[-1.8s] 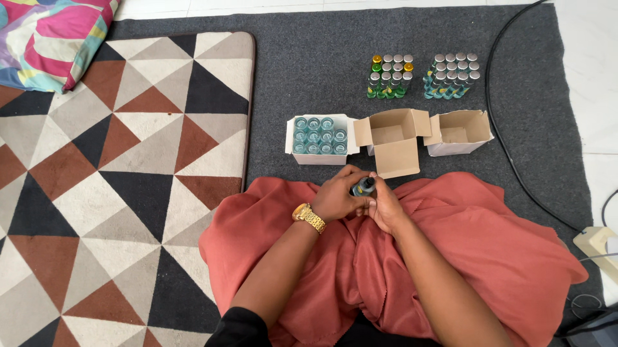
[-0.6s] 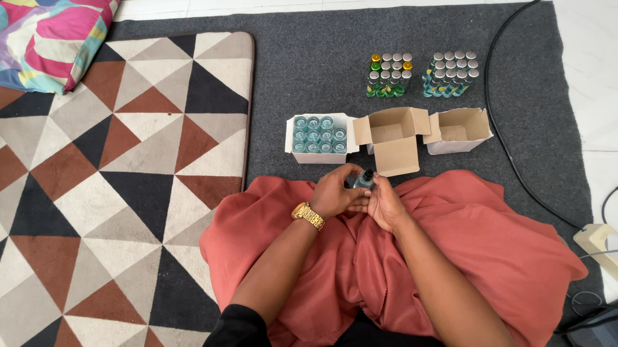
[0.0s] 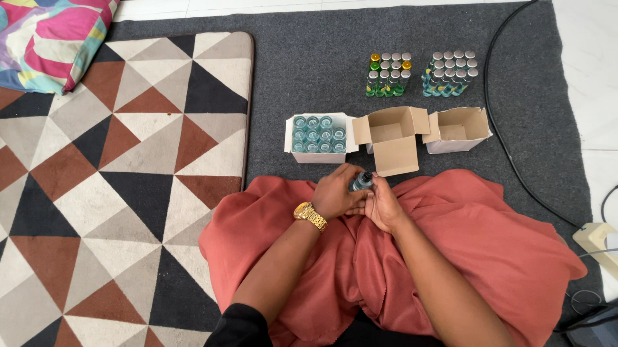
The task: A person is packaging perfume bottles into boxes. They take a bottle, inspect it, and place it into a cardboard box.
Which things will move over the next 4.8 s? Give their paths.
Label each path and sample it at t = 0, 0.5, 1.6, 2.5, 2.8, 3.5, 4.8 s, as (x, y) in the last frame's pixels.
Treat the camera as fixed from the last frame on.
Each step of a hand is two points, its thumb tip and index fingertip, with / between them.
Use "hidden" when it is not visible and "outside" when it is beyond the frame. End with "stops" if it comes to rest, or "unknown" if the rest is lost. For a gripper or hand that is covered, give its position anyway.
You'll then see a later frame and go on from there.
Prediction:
clear blue-tinted perfume bottle: (362, 182) (363, 184) (354, 178) (356, 179) (357, 176) (347, 187) (356, 178)
black bottle cap: hidden hidden hidden hidden (329, 176) (328, 158) (343, 160)
left hand: (367, 192)/(364, 171) (365, 194)/(372, 168) (346, 161)/(347, 160) (352, 166)/(351, 150) (332, 153)/(334, 148) (339, 152)/(328, 154) (349, 166)/(340, 152)
right hand: (373, 174)/(354, 178) (375, 169)/(354, 183) (356, 187)/(357, 175) (368, 175)/(356, 177) (368, 174)/(358, 176) (350, 190)/(351, 187) (358, 185)/(357, 179)

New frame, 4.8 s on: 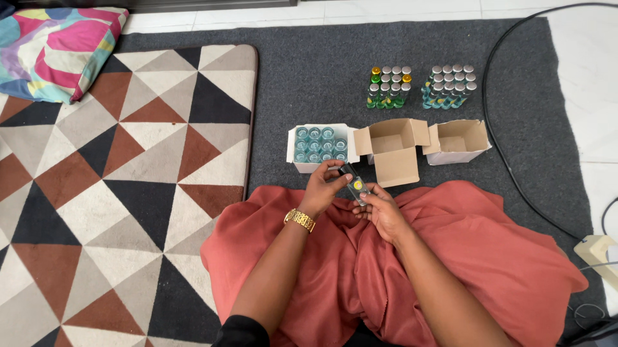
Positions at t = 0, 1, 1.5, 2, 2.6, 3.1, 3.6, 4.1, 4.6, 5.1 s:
left hand: (351, 176)/(342, 162) (362, 193)/(351, 167) (350, 176)/(341, 158) (347, 173)/(339, 159) (347, 174)/(339, 158) (344, 172)/(340, 157) (346, 173)/(343, 157) (348, 172)/(348, 155) (348, 175)/(345, 160) (352, 175)/(350, 157)

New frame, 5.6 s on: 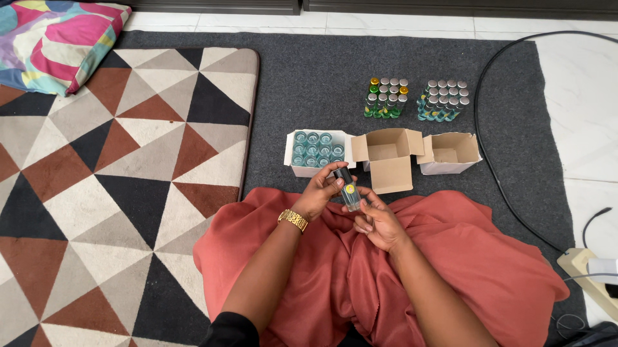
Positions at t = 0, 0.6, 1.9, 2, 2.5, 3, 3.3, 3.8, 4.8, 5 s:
clear blue-tinted perfume bottle: (351, 192) (353, 191) (354, 198) (353, 198) (351, 195) (363, 184) (374, 177) (378, 159) (352, 134) (349, 132)
black bottle cap: (343, 174) (347, 171) (353, 181) (353, 181) (350, 177) (362, 167) (368, 161) (362, 148) (335, 135) (333, 136)
left hand: (346, 179)/(347, 162) (364, 214)/(342, 155) (354, 212)/(355, 169) (355, 213)/(355, 169) (353, 210)/(351, 164) (355, 211)/(346, 158) (354, 212)/(346, 194) (355, 216)/(349, 201) (359, 214)/(354, 202) (359, 214)/(355, 202)
right hand: (360, 200)/(354, 188) (365, 194)/(353, 186) (354, 209)/(346, 201) (354, 208)/(346, 201) (353, 204)/(351, 192) (362, 195)/(362, 187) (375, 186)/(377, 179) (382, 164)/(387, 157) (355, 141)/(356, 125) (352, 138)/(351, 122)

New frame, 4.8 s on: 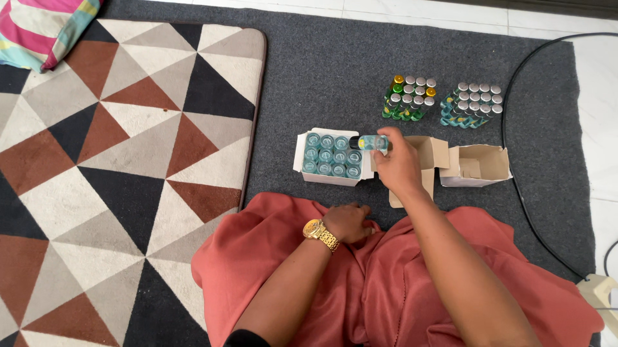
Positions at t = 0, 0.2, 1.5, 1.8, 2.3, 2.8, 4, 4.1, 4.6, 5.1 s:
clear blue-tinted perfume bottle: (374, 143) (371, 141) (357, 146) stops
open brown cardboard box with large lid flap: (418, 160) (418, 160) (418, 160) (418, 160) (418, 160) (412, 162) (411, 167) stops
left hand: (374, 230)/(368, 215) (375, 230)/(369, 215) (366, 216)/(359, 188) (366, 214)/(357, 189) (365, 223)/(358, 186) (355, 230)/(348, 200) (368, 216)/(358, 197) (369, 223)/(359, 197) stops
right hand: (377, 152)/(380, 133) (374, 148)/(374, 130) (352, 162)/(354, 142) (346, 177)/(354, 155) (378, 190)/(386, 165) (400, 184)/(408, 167) (401, 179)/(401, 178) (401, 179)/(401, 179) (403, 180)/(402, 177) (416, 134)/(417, 131)

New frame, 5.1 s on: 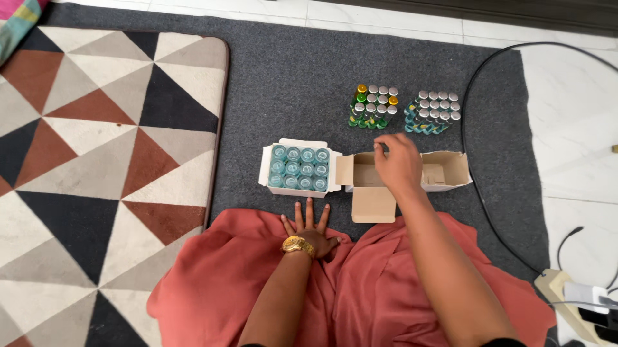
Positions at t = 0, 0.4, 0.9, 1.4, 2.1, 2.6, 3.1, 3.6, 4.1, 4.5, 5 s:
slim green perfume bottle: (355, 119) (355, 119) (352, 119) (355, 117) (351, 226) (343, 237) (336, 227) (336, 214) (334, 218) (328, 222) (327, 231)
silver bottle cap: (358, 108) (358, 108) (357, 110) (362, 112) (358, 209) (346, 225) (333, 208) (336, 197) (330, 202) (327, 204) (328, 211)
left hand: (338, 240)/(327, 207) (338, 240)/(326, 208) (337, 241)/(325, 207) (337, 239)/(324, 206) (336, 219)/(329, 214) (350, 248)/(349, 229) (339, 223)/(337, 214) (295, 185)/(308, 204) (340, 215)/(326, 186) (337, 212)/(323, 186) (325, 208)/(326, 179)
right hand: (377, 146)/(377, 142) (366, 125)/(365, 116) (360, 123)/(355, 106) (364, 118)/(368, 110) (354, 213)/(359, 198) (341, 227)/(345, 211) (326, 239)/(333, 231) (329, 227)/(336, 219) (324, 229)/(332, 218) (319, 236)/(326, 225) (325, 239)/(318, 233)

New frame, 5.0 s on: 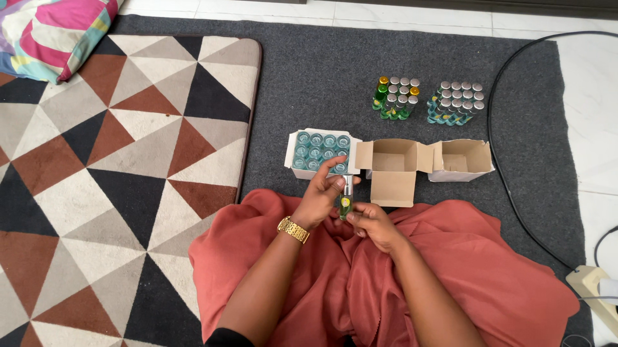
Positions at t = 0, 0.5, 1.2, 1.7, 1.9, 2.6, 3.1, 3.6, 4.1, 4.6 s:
silver bottle cap: (347, 185) (346, 181) (345, 180) (344, 182) (343, 181) (344, 184) (345, 184) (318, 177) hidden hidden
left hand: (344, 180)/(345, 154) (359, 192)/(349, 170) (351, 187)/(342, 160) (344, 184)/(339, 156) (343, 182)/(338, 155) (353, 187)/(338, 163) (342, 180)/(336, 161) (315, 171)/(322, 165) (347, 178)/(347, 176) (348, 180)/(346, 178)
right hand: (344, 214)/(338, 209) (343, 215)/(342, 210) (346, 209)/(350, 205) (352, 205)/(348, 206) (353, 204)/(346, 202) (341, 217)/(347, 206) (347, 212)/(343, 204) (346, 213)/(340, 206) (345, 213)/(352, 201) (344, 214)/(354, 204)

